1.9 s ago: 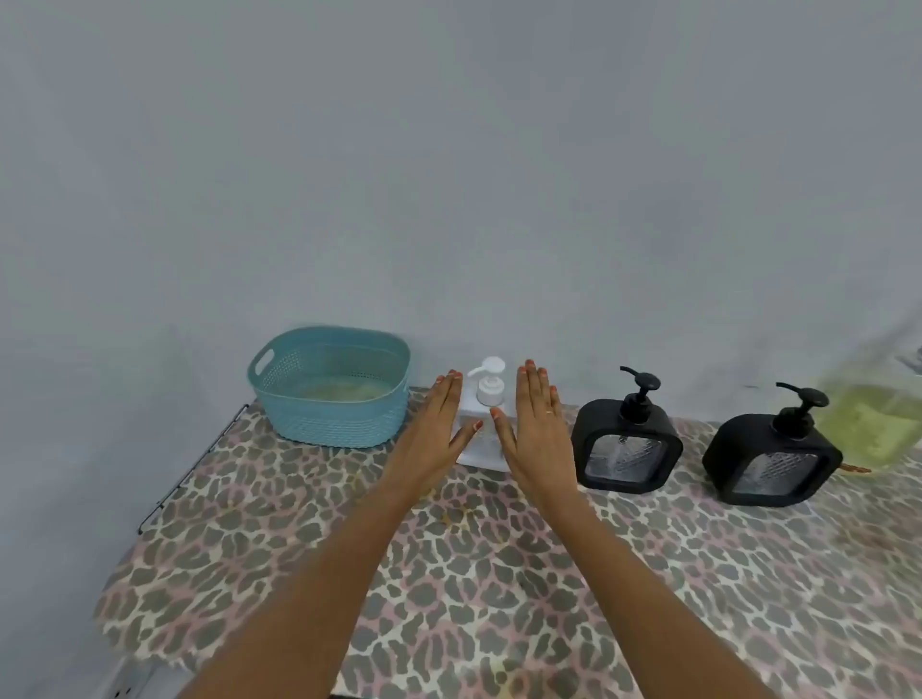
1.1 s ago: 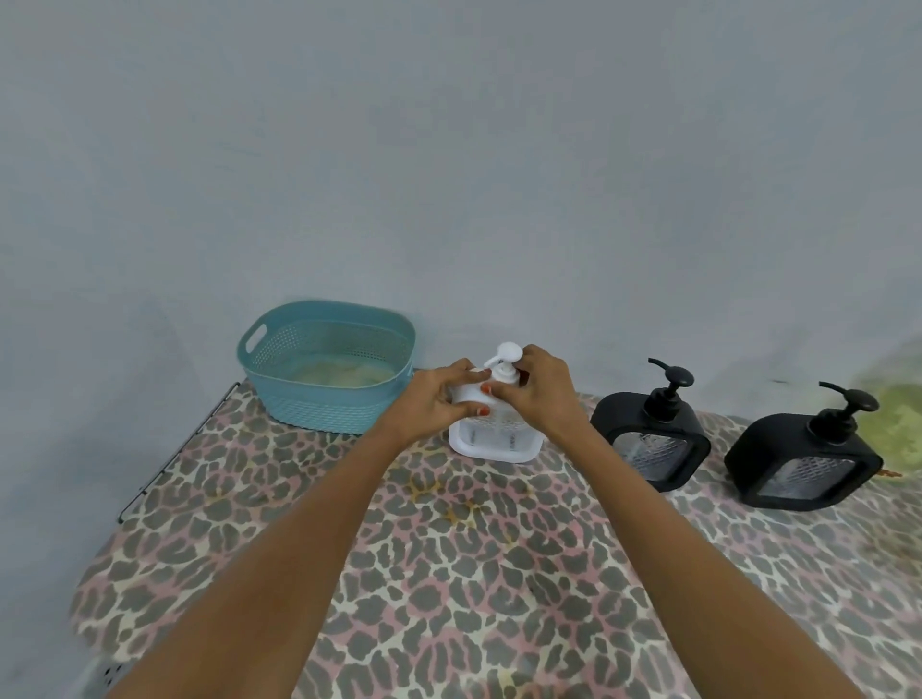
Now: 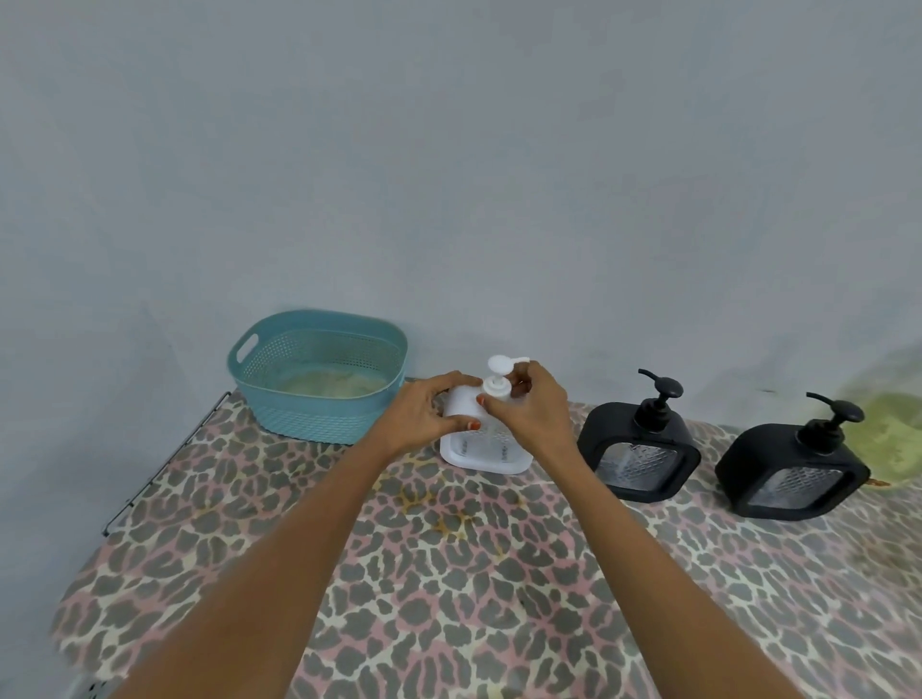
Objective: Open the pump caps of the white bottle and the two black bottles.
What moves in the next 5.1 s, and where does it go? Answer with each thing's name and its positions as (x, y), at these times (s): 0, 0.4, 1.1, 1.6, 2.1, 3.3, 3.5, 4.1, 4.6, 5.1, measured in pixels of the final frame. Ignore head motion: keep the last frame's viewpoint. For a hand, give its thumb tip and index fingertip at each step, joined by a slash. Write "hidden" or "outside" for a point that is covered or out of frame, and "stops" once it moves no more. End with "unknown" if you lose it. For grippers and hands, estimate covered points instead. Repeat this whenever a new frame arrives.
white pump cap: (497, 383) (497, 384) (498, 382) (504, 359) (543, 295) (479, 525) (481, 522) hidden hidden hidden
left hand: (482, 422)/(486, 384) (481, 421)/(485, 383) (480, 421)/(474, 372) (478, 421)/(473, 374) (479, 419)/(472, 368) (475, 382)/(469, 349) (536, 377)/(536, 352) (634, 452)/(617, 396) (628, 449)/(630, 408) (629, 449)/(626, 406)
right hand: (481, 393)/(502, 368) (479, 392)/(501, 367) (480, 392)/(504, 364) (492, 368)/(511, 342) (521, 295)/(545, 281) (486, 490)/(509, 507) (572, 452)/(586, 463) (628, 414)/(647, 406) (631, 421)/(640, 402) (635, 420)/(644, 402)

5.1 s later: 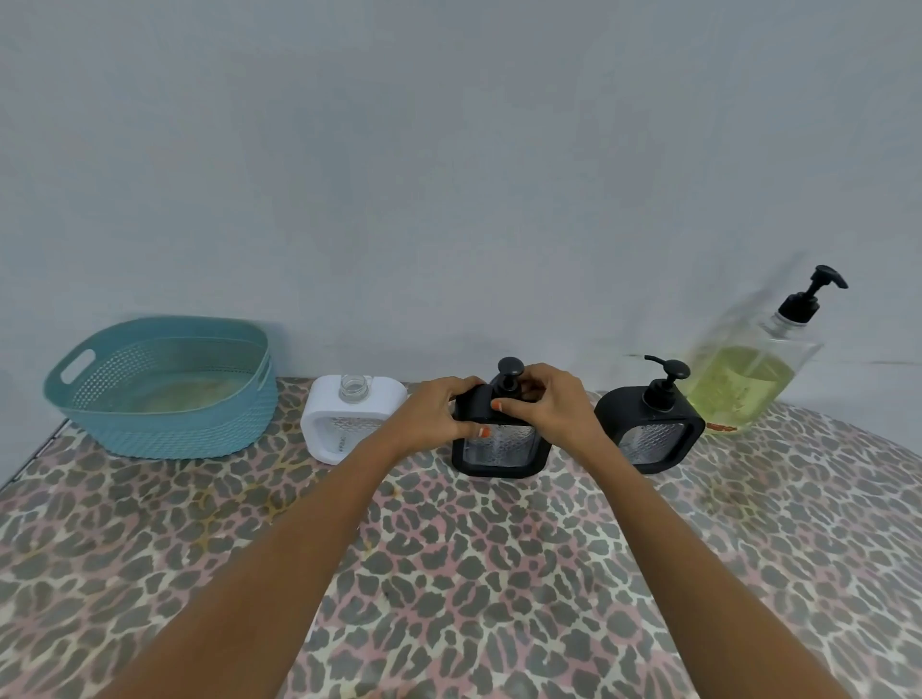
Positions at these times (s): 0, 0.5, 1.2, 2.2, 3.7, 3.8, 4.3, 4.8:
small black pump cap: (507, 383) (509, 384) (509, 386) (514, 362) (501, 535) (503, 532) (511, 541) (511, 541)
left hand: (489, 428)/(490, 385) (490, 429)/(493, 391) (489, 431)/(494, 390) (490, 430)/(493, 388) (491, 436)/(483, 378) (494, 433)/(483, 371) (635, 400)/(635, 370) (633, 436)/(624, 390)
right hand: (493, 399)/(504, 380) (489, 395)/(512, 374) (505, 400)/(508, 371) (504, 366)/(522, 341) (485, 518)/(505, 529) (496, 508)/(526, 504) (672, 400)/(702, 381) (644, 391)/(656, 385)

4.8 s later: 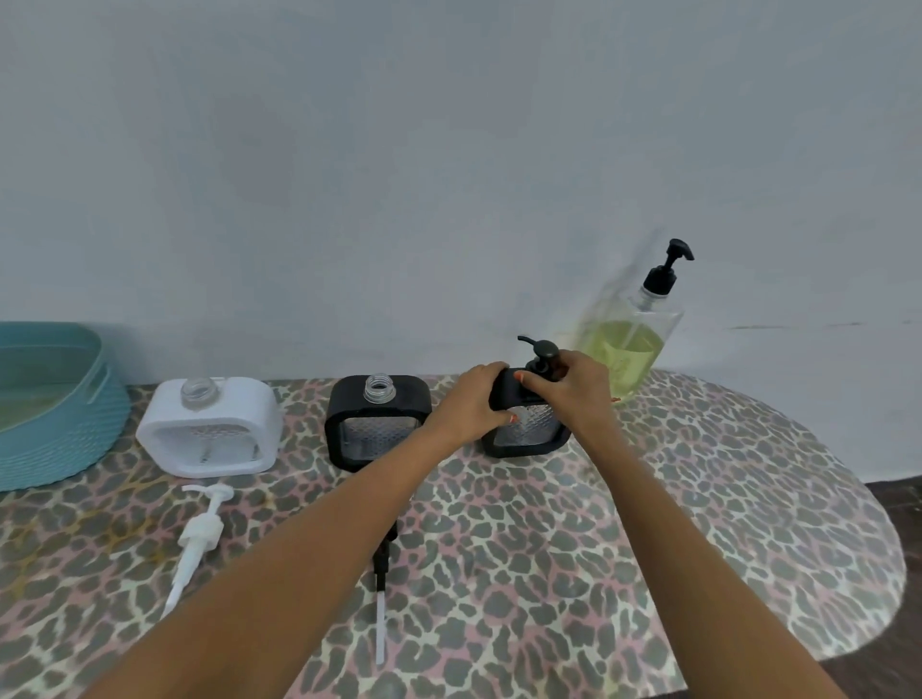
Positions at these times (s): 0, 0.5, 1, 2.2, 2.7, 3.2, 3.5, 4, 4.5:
small black pump cap: (540, 368) (541, 373) (542, 375) (542, 373) (543, 374) (543, 375) (546, 374) (576, 333) (603, 349)
left hand: (515, 416)/(508, 371) (518, 421)/(511, 393) (518, 422)/(515, 390) (517, 423)/(512, 395) (516, 422)/(511, 393) (517, 421)/(513, 392) (518, 423)/(515, 390) stops
right hand: (522, 371)/(535, 364) (521, 385)/(534, 368) (518, 385)/(544, 371) (528, 386)/(539, 364) (534, 384)/(543, 360) (536, 389)/(543, 356) (523, 381)/(550, 362) (562, 330)/(586, 310) (582, 344)/(607, 328)

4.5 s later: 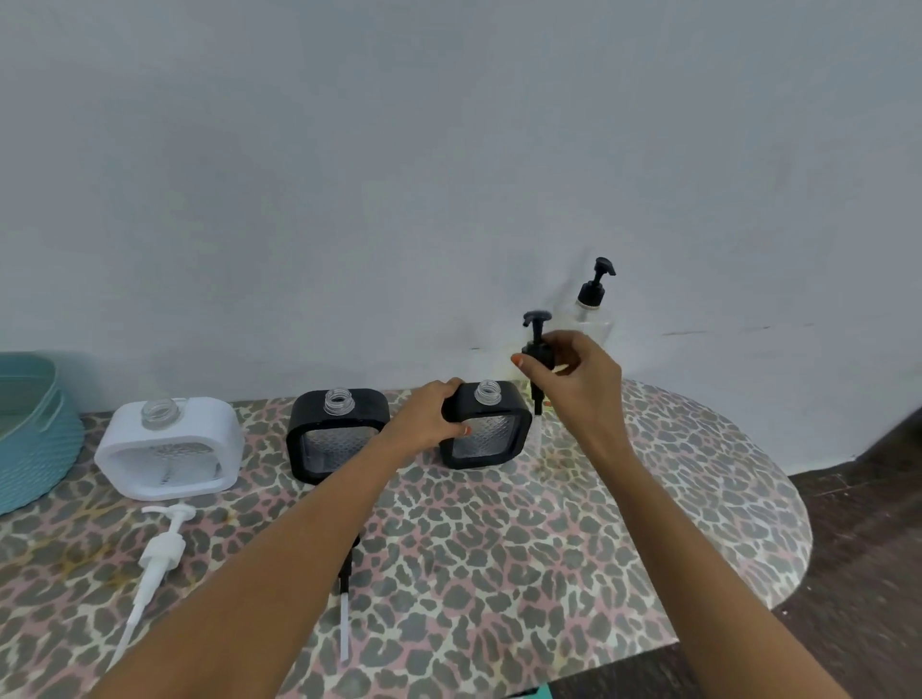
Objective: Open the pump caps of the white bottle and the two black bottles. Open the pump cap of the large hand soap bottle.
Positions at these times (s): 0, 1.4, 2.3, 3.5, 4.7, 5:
small black pump cap: (537, 355) (508, 508) stops
large clear soap bottle: (586, 326) (586, 326) (598, 338) outside (212, 689) (205, 698)
black pump with long tube: (591, 293) (591, 293) (606, 305) (469, 440) (441, 440) (437, 446)
left hand: (473, 429)/(471, 393) (528, 348)/(520, 333) (584, 350)/(566, 323) (440, 525)/(420, 442) (456, 510)/(428, 420) (454, 516)/(432, 428)
right hand: (517, 351)/(539, 336) (600, 365)/(612, 363) (579, 365)/(589, 335) (445, 546)/(463, 471) (416, 459)/(436, 404) (441, 462)/(433, 414)

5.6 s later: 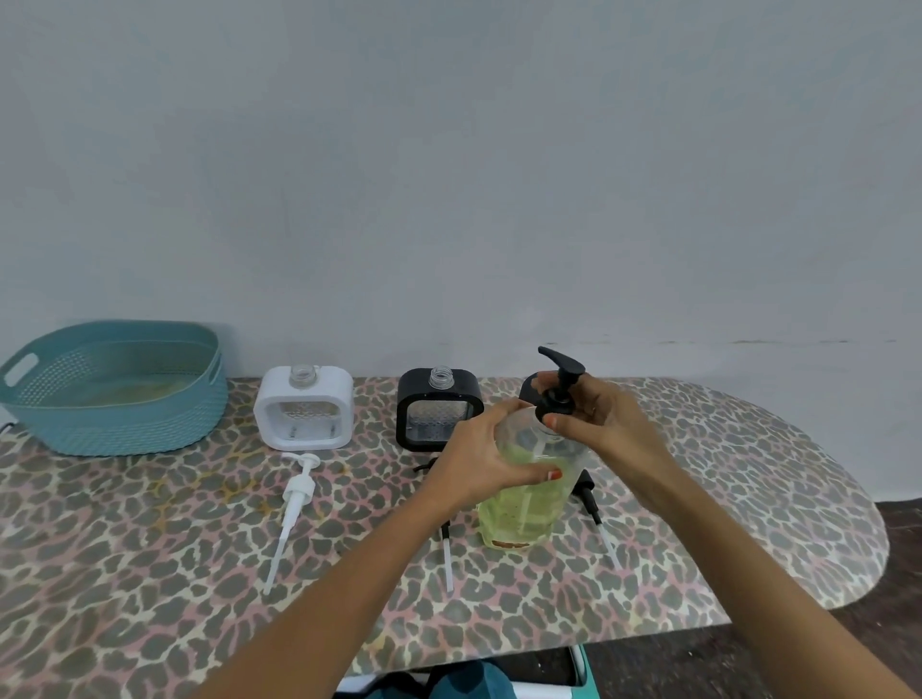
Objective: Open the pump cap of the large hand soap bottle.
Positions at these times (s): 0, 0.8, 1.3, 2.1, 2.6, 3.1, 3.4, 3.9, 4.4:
large clear soap bottle: (532, 483) (531, 483) (528, 484) (530, 483) (530, 483) (531, 483) (537, 483) (559, 482) (555, 480)
black pump with long tube: (556, 404) (556, 406) (555, 404) (654, 293) (776, 239) (878, 251) (907, 387) (809, 532) (782, 531)
left hand: (559, 471)/(531, 399) (555, 471)/(529, 401) (557, 473)/(530, 403) (560, 478)/(531, 402) (558, 479)/(534, 406) (558, 480)/(530, 405) (574, 488)/(535, 401) stops
right hand: (535, 419)/(536, 379) (541, 416)/(552, 380) (540, 415)/(548, 385) (625, 297)/(646, 265) (756, 233)/(773, 209) (875, 232)/(877, 224) (910, 362)/(898, 361) (803, 512)/(812, 540) (788, 528)/(787, 537)

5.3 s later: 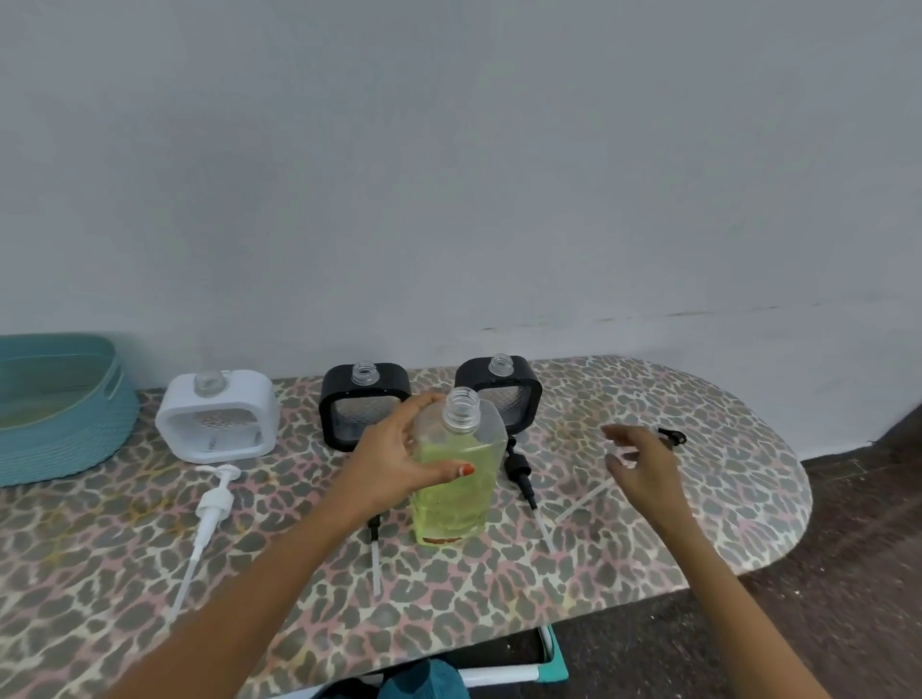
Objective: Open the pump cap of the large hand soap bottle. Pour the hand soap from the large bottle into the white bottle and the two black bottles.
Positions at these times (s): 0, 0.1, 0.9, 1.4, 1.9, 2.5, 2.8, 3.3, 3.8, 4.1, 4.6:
white square bottle: (217, 417) (217, 417) (217, 417) (219, 414) (182, 395) (145, 464) (110, 526) (92, 579) (127, 570) (140, 564) (157, 561)
large clear soap bottle: (457, 471) (455, 471) (450, 468) (449, 465) (455, 469) (419, 447) (375, 430) (292, 425) (294, 421) (308, 422) (326, 421)
left hand: (478, 478)/(452, 401) (478, 475)/(453, 401) (196, 409)/(165, 372) (222, 432)/(203, 384) (189, 410)/(152, 375) (148, 499)/(142, 404) (106, 558)/(127, 442) (81, 578)/(145, 488) (116, 565)/(172, 482) (134, 554)/(185, 479) (151, 549)/(193, 480)
right hand: (606, 457)/(604, 427) (540, 463)/(547, 410) (442, 525)/(452, 451) (426, 524)/(452, 456) (428, 513)/(464, 454) (376, 473)/(430, 377) (338, 462)/(387, 382) (275, 471)/(305, 378) (288, 446)/(303, 376) (316, 440)/(308, 375) (348, 436)/(318, 375)

